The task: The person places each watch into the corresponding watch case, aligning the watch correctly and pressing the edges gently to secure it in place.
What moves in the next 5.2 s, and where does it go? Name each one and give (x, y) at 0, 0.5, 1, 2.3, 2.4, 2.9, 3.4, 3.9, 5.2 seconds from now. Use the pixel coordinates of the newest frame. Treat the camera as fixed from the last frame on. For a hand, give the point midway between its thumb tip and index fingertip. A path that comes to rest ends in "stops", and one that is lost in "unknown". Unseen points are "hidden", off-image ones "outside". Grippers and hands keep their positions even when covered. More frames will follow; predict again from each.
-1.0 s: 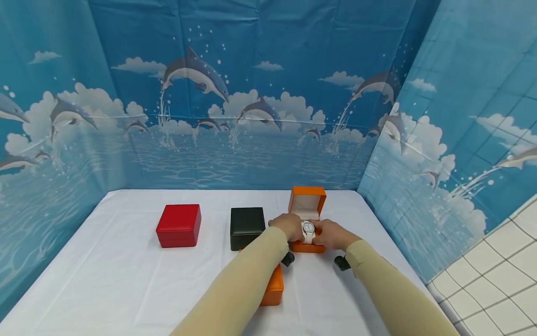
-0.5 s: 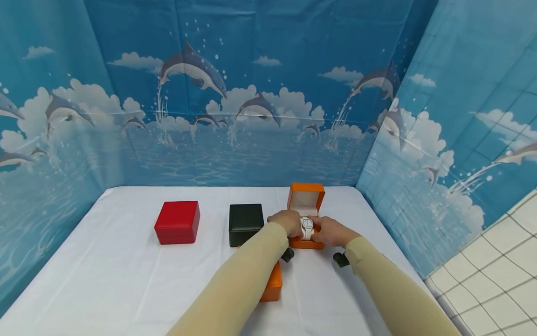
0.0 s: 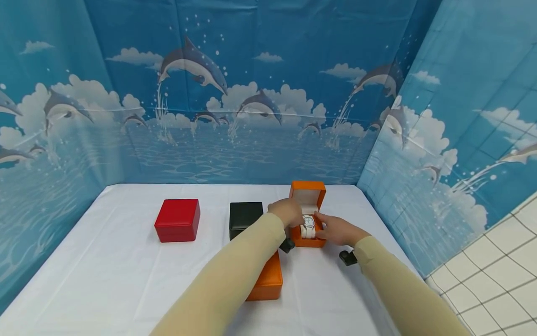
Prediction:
left hand: (307, 223) (303, 182) (304, 185) (306, 192) (306, 192) (307, 196) (308, 202) stops
right hand: (323, 222) (335, 186) (329, 184) (330, 191) (330, 192) (328, 196) (329, 201) stops

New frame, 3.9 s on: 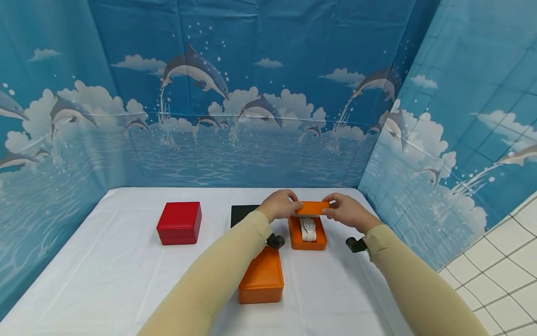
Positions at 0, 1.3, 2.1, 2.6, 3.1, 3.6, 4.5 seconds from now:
left hand: (308, 205) (308, 207) (309, 209) (308, 211) (308, 213) (308, 219) (307, 227)
right hand: (329, 206) (330, 206) (330, 209) (330, 211) (330, 214) (330, 219) (330, 228)

